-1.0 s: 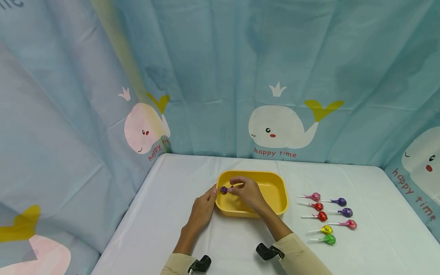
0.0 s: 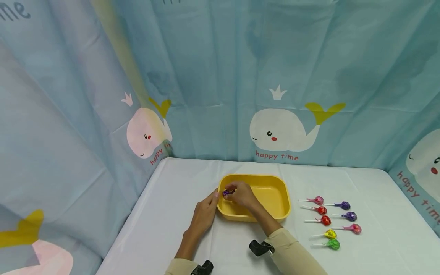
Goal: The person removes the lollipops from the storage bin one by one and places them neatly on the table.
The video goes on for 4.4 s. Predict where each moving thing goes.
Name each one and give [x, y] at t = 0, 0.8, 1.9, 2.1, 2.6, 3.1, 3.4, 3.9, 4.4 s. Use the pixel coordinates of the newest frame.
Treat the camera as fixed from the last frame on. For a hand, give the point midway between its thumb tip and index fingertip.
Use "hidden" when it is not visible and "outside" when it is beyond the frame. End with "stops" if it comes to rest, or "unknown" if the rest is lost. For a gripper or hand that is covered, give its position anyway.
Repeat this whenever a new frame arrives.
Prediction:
purple lollipop: [227, 193] [231, 196] [253, 187] [260, 187] [278, 189] [295, 195] [305, 201] [326, 212] [345, 225]
right hand: [221, 194] [223, 199] [249, 186] [255, 187] [275, 189] [292, 194] [303, 199] [325, 211] [346, 224]

